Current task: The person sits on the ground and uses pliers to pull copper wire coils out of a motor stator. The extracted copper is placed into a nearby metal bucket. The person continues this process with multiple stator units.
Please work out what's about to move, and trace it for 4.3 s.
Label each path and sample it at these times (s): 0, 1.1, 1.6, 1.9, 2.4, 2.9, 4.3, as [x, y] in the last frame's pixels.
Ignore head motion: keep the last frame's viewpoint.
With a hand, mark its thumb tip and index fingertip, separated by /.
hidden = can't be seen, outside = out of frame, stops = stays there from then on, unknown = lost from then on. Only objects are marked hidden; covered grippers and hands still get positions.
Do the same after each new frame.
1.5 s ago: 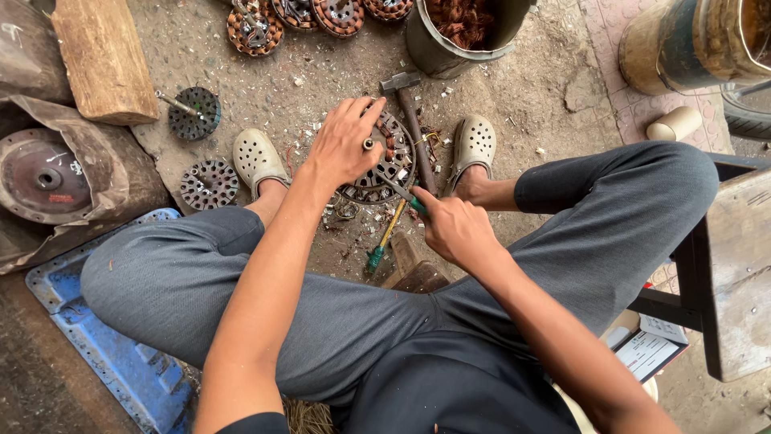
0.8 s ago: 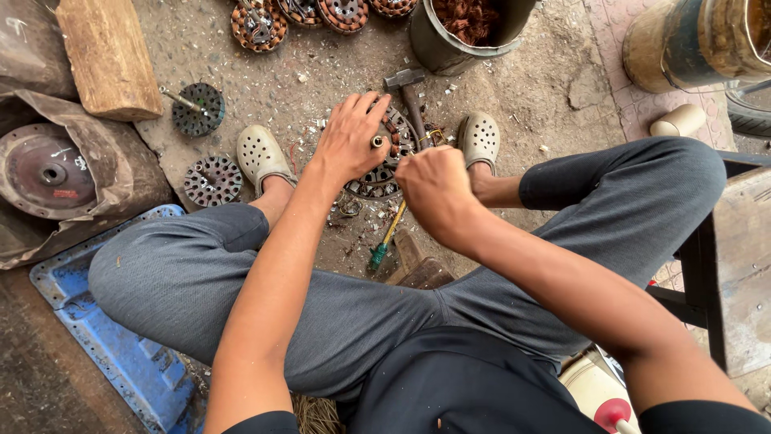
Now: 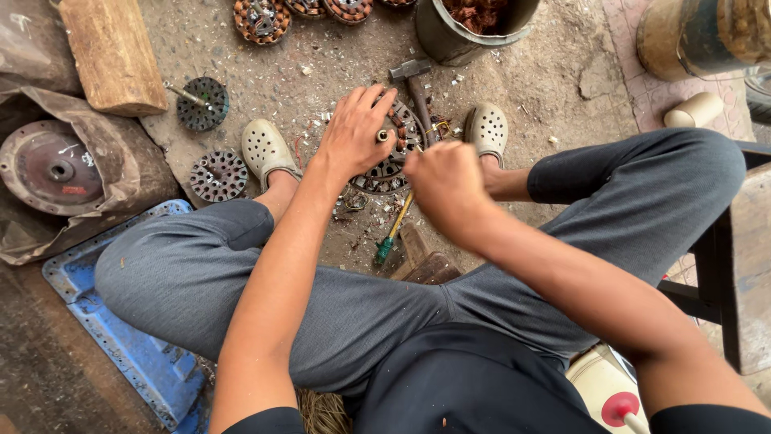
green-handled needle-nose pliers: hidden [432, 195] [426, 193] [421, 193] [417, 188] [417, 175] [458, 166]
left hand: [389, 134]/[389, 90] [395, 140]/[390, 95] [398, 141]/[391, 98] [399, 134]/[388, 97] [400, 126]/[385, 90] [397, 135]/[380, 97] [397, 114]/[387, 91]
right hand: [426, 174]/[433, 169] [445, 215]/[430, 180] [434, 210]/[426, 179] [427, 209]/[418, 180] [428, 204]/[428, 198] [418, 186]/[421, 174] [456, 192]/[449, 187]

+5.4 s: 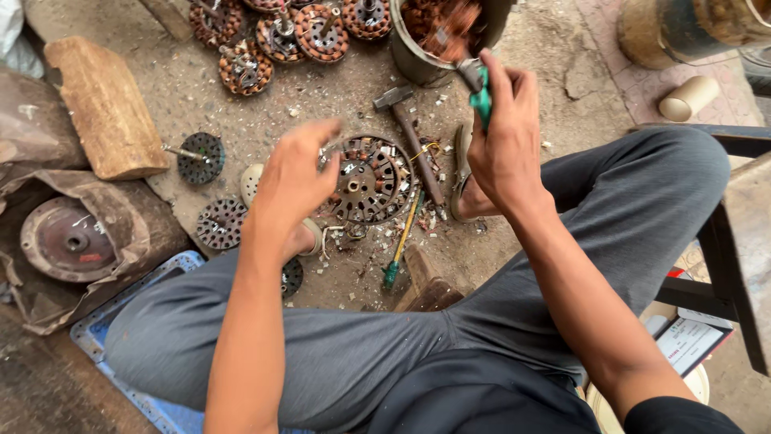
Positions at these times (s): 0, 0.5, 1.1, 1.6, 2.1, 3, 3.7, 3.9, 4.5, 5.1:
green-handled needle-nose pliers: [478, 87] [431, 136] [528, 17] [448, 146] [428, 191] [411, 179] [404, 182] [411, 185] [451, 142] [451, 169]
round motor stator with shaft and copper coils: [360, 180] [360, 180] [360, 180] [360, 180] [348, 188] [342, 181] [340, 185] [341, 185] [340, 180] [342, 171]
copper wire coil: [451, 42] [401, 88] hidden hidden hidden hidden hidden hidden hidden hidden
copper wire coil: hidden hidden hidden hidden [382, 178] [377, 177] [374, 178] [374, 174] [429, 93] hidden
left hand: [341, 151]/[343, 116] [417, 123]/[419, 107] [304, 147]/[285, 118] [312, 153]/[295, 127] [346, 217]/[325, 133] [361, 217]/[319, 129] [361, 217]/[320, 129] [361, 216]/[323, 128] [363, 215]/[327, 127] [363, 210]/[324, 121]
right hand: [483, 106]/[487, 52] [442, 154]/[437, 102] [519, 45]/outside [449, 173]/[439, 157] [439, 211]/[428, 193] [436, 194]/[437, 188] [417, 183]/[416, 172] [411, 196]/[422, 194] [447, 168]/[438, 161] [453, 164]/[446, 149]

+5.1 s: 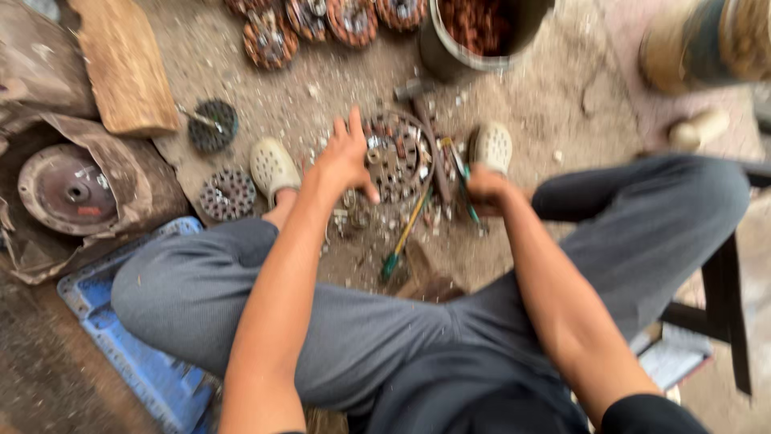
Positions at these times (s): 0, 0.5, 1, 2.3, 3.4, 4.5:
green-handled needle-nose pliers: [464, 176] [436, 217] [423, 221] [419, 214] [450, 176] [424, 193]
left hand: [378, 203]/[352, 109] [380, 205]/[351, 110] [377, 202]/[356, 114] [382, 201]/[361, 114] [380, 194]/[358, 111] [387, 133]/[356, 104]
right hand: [467, 171]/[462, 155] [437, 235]/[425, 218] [429, 225]/[415, 232] [413, 220]/[420, 221] [442, 214]/[442, 158] [425, 227]/[424, 186]

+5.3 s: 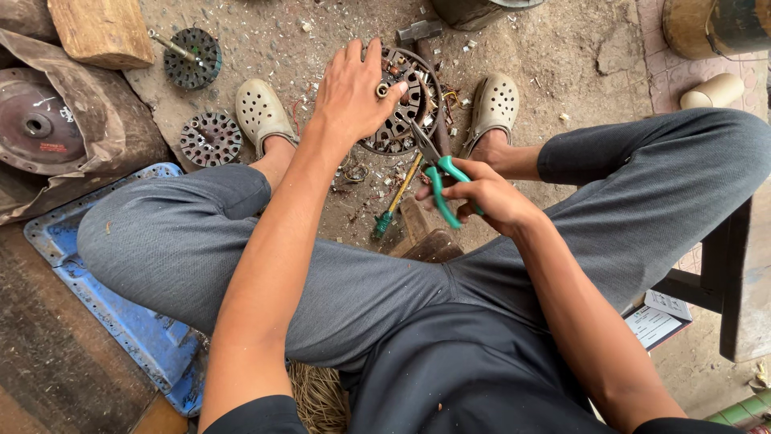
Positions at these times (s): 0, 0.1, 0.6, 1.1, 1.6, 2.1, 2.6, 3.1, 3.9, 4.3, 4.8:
green-handled needle-nose pliers: [435, 162] [426, 159] [421, 148] [424, 143] [420, 133] [451, 130] [447, 160] [461, 156] [431, 167] [431, 159] [426, 159]
round motor stator with shaft and copper coils: [385, 102] [386, 101] [386, 99] [386, 98] [389, 95] [384, 96] [379, 96] [400, 100] [396, 102] [397, 101] [401, 97]
left hand: [402, 86]/[370, 39] [401, 87]/[370, 41] [401, 87]/[370, 40] [400, 85]/[370, 41] [397, 82]/[374, 37] [390, 84]/[369, 39] [389, 79]/[372, 37] [424, 101]/[406, 34] [424, 96]/[402, 38] [423, 91]/[401, 38] [430, 78]/[399, 36]
right hand: [447, 193]/[428, 174] [440, 185]/[421, 166] [434, 159]/[414, 161] [433, 151]/[417, 153] [427, 142]/[406, 142] [448, 143]/[451, 112] [444, 185]/[441, 153] [458, 182]/[460, 148] [427, 186]/[428, 162] [435, 179]/[443, 177] [418, 171]/[410, 179]

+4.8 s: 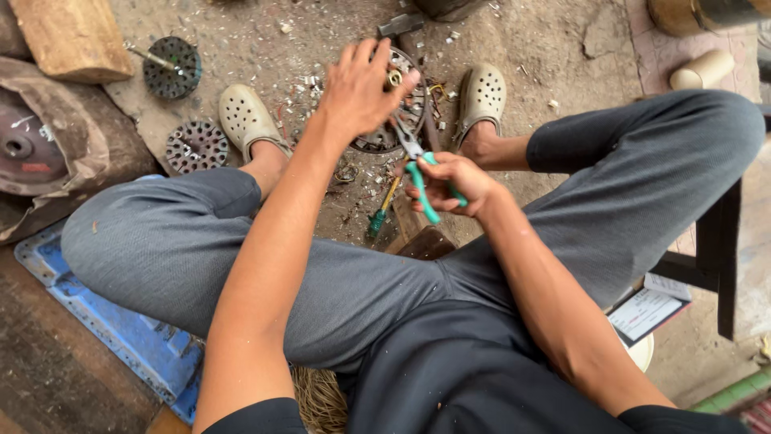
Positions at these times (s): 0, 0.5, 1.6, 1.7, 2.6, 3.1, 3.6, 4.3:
green-handled needle-nose pliers: [417, 157] [431, 144] [438, 140] [435, 142] [422, 155] [423, 149] [427, 170] [538, 11]
left hand: [415, 76]/[382, 35] [424, 71]/[374, 37] [416, 75]/[368, 30] [411, 76]/[370, 36] [405, 72]/[380, 37] [400, 69]/[375, 41] [389, 78]/[386, 47] [393, 66]/[384, 34]
right hand: [409, 169]/[402, 178] [437, 158]/[441, 131] [447, 178]/[457, 144] [449, 173]/[456, 146] [426, 169]/[411, 182] [417, 171]/[419, 175] [419, 200]/[423, 200] [516, 63]/[516, 13]

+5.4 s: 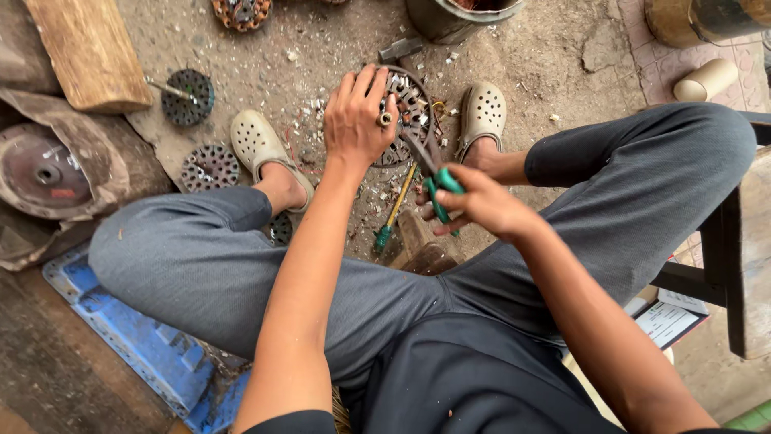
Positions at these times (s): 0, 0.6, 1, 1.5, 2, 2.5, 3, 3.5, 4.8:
green-handled needle-nose pliers: [434, 175] [435, 179] [413, 165] [421, 172] [428, 179] [428, 178] [428, 182] [429, 177] [416, 191]
right hand: [437, 193]/[426, 177] [443, 196]/[447, 201] [437, 177]/[454, 178] [416, 178]/[420, 177] [431, 191]/[434, 196] [438, 184]/[432, 192] [431, 197]/[440, 188] [436, 193]/[443, 180] [428, 210]/[432, 189]

